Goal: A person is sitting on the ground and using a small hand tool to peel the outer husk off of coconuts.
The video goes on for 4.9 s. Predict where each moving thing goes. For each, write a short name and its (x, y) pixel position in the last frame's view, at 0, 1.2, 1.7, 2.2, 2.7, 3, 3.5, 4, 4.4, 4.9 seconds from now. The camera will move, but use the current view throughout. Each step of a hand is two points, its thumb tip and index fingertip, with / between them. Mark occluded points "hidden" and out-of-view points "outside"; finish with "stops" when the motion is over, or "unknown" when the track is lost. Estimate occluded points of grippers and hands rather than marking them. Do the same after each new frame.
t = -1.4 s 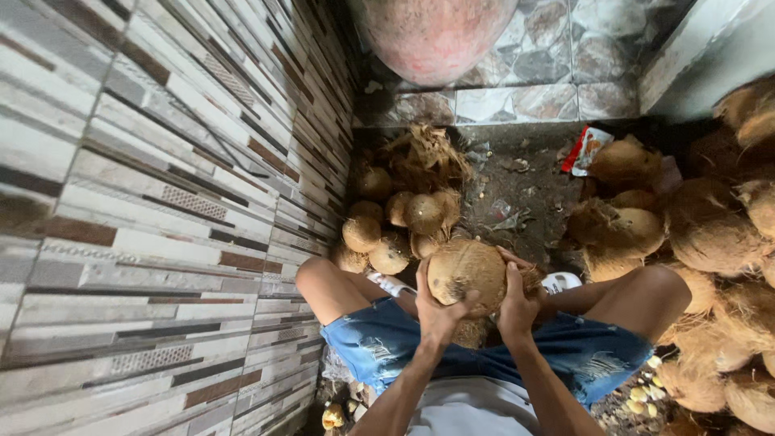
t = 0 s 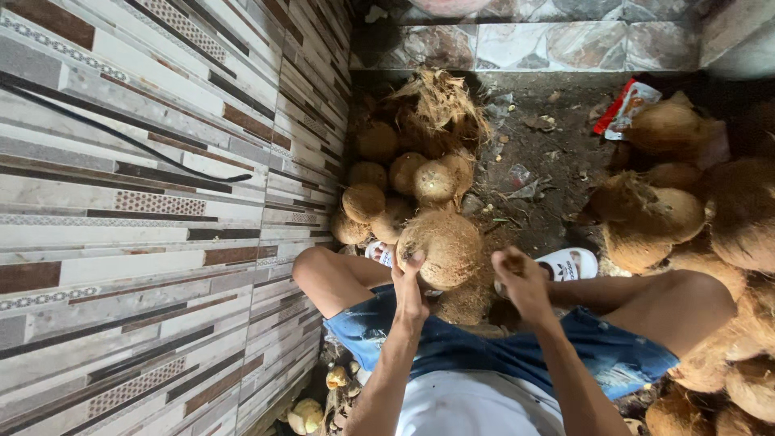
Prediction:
round husked coconut: (440, 248) (413, 245) (407, 244) (401, 244) (381, 174) (385, 165) stops
clump of brown husk fibers: (513, 263) (469, 107) (453, 101) (451, 119) hidden hidden hidden hidden hidden hidden
left hand: (419, 255)/(397, 239) (392, 230)/(382, 232) unknown
right hand: (489, 264)/(489, 278) (460, 117)/(475, 112) (438, 113)/(449, 92) (434, 131)/(440, 116) (403, 167)/(411, 153) (383, 175)/(399, 145) (374, 181)/(391, 142) (386, 184)/(395, 153) (404, 178)/(406, 159) (463, 173)/(471, 167)

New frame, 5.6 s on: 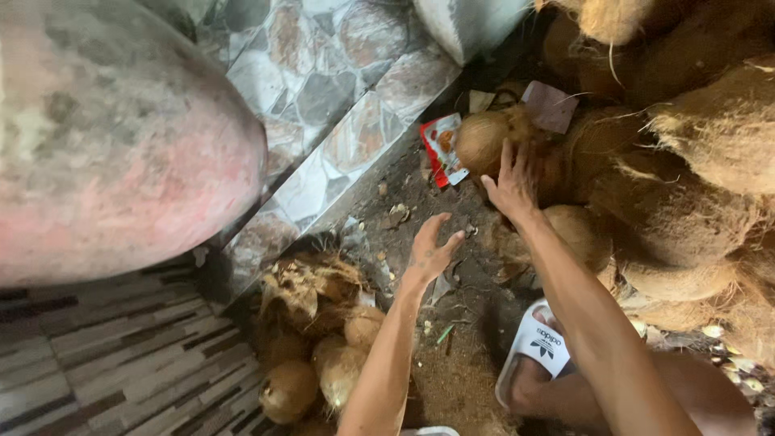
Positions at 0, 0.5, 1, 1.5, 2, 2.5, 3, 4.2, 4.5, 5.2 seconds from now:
coconut with fibrous husk tuft: (490, 142) (489, 140) (482, 145) (480, 149) (446, 164) (392, 346) outside outside outside outside
left hand: (463, 238)/(449, 220) (487, 170)/(458, 159) (491, 152)/(453, 148) (500, 165)/(446, 150) (466, 198)/(411, 179) (385, 408)/(360, 373) outside outside outside outside
right hand: (479, 182)/(508, 143) (490, 129)/(541, 112) (475, 153)/(501, 135) (471, 153)/(497, 122) (446, 160)/(453, 145) (422, 338)/(429, 327) outside outside outside outside

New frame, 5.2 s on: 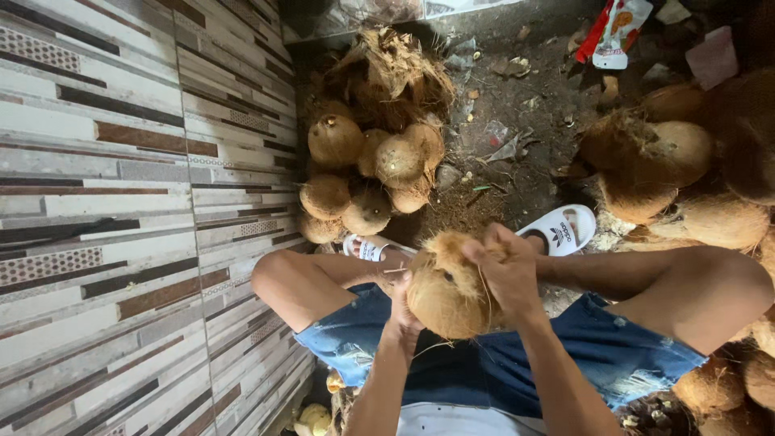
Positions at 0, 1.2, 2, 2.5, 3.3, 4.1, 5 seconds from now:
coconut with fibrous husk tuft: (454, 288) (461, 286) (461, 284) (468, 284) (469, 258) (467, 270) (456, 259)
left hand: (410, 271)/(439, 261) (415, 255)/(442, 250) (413, 251)/(447, 246) (421, 258)/(457, 253) (430, 288)/(425, 232) (420, 261)/(450, 249) (411, 256)/(441, 242)
right hand: (462, 248)/(482, 262) (525, 232)/(521, 275) (483, 263)/(498, 279) (553, 227)/(539, 280) (524, 229)/(518, 255) (581, 229)/(552, 283) (498, 228)/(490, 255)

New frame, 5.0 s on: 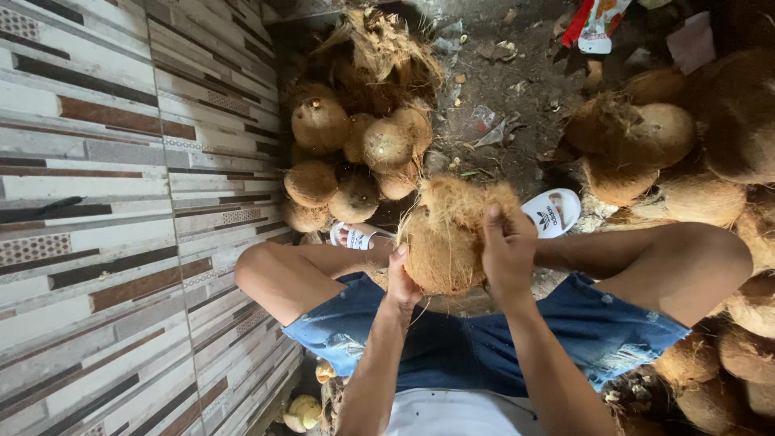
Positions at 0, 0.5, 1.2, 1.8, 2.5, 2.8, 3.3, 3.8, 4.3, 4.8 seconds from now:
coconut with fibrous husk tuft: (449, 242) (450, 236) (468, 236) (462, 237) (460, 244) (452, 237) (466, 248) (467, 256) (464, 251) (460, 249)
left hand: (402, 240)/(432, 227) (422, 237)/(426, 204) (475, 254)/(459, 196) (402, 218)/(444, 217) (423, 240)/(436, 222) (419, 241)/(419, 210) (454, 270)/(440, 200) (467, 252)/(451, 223) (465, 246)/(444, 216) (462, 249)/(444, 221)
right hand: (494, 207)/(485, 235) (528, 220)/(505, 258) (538, 229)/(534, 283) (558, 211)/(564, 264) (562, 219)/(546, 252) (505, 221)/(539, 184) (514, 228)/(514, 270) (499, 222)/(481, 222) (475, 225)/(474, 235) (474, 229)/(467, 224)

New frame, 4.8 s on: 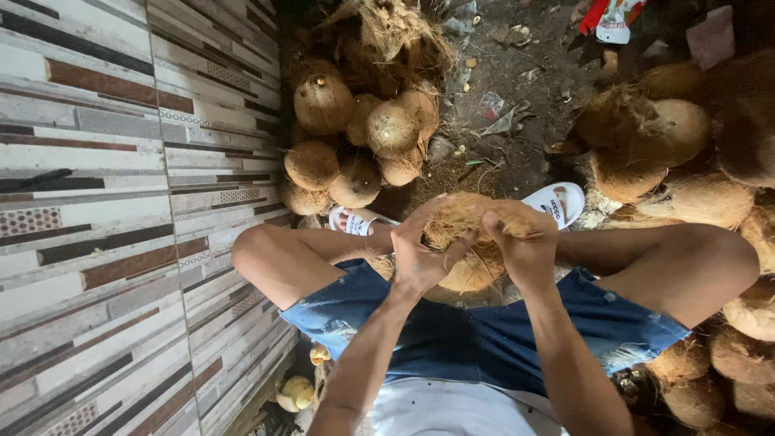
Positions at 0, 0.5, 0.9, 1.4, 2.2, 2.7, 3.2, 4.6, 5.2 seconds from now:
coconut with fibrous husk tuft: (467, 242) (469, 237) (471, 245) (478, 254) (484, 253) (476, 258) (489, 252) (487, 225) (488, 239)
left hand: (470, 243)/(452, 213) (492, 249)/(473, 215) (462, 241)/(452, 219) (474, 242)/(466, 208) (459, 236)/(462, 218) (460, 235)/(456, 215) (456, 228)/(448, 220) (453, 215)/(486, 201) (448, 216)/(473, 224)
right hand: (483, 223)/(476, 217) (515, 217)/(496, 231) (494, 257)/(480, 217) (517, 213)/(529, 257) (495, 248)/(480, 196) (563, 189)/(553, 244) (602, 178)/(583, 224) (601, 187)/(587, 235) (493, 283)/(483, 220)

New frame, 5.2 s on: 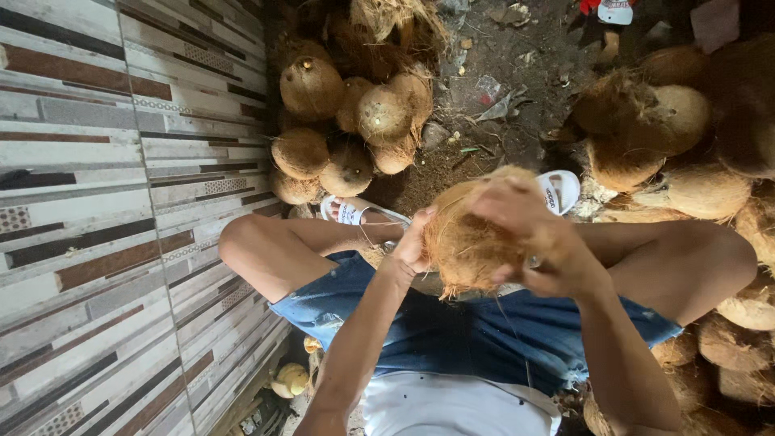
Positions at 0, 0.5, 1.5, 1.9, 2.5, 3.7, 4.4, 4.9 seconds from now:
coconut with fibrous husk tuft: (482, 233) (485, 239) (468, 239) (453, 184) (463, 120) (466, 101) (463, 102) (464, 117)
left hand: (441, 207)/(467, 215) (444, 209)/(467, 215) (489, 199)/(485, 183) (469, 174)/(466, 160) (479, 122)/(432, 119) (472, 77)/(465, 86) (495, 120)/(451, 69) (486, 124)/(461, 83)
right hand: (486, 282)/(477, 217) (523, 214)/(527, 261) (480, 252)/(481, 260) (439, 192)/(446, 197) (493, 127)/(478, 153) (499, 136)/(489, 164) (448, 150)/(446, 159) (474, 162)/(466, 182)

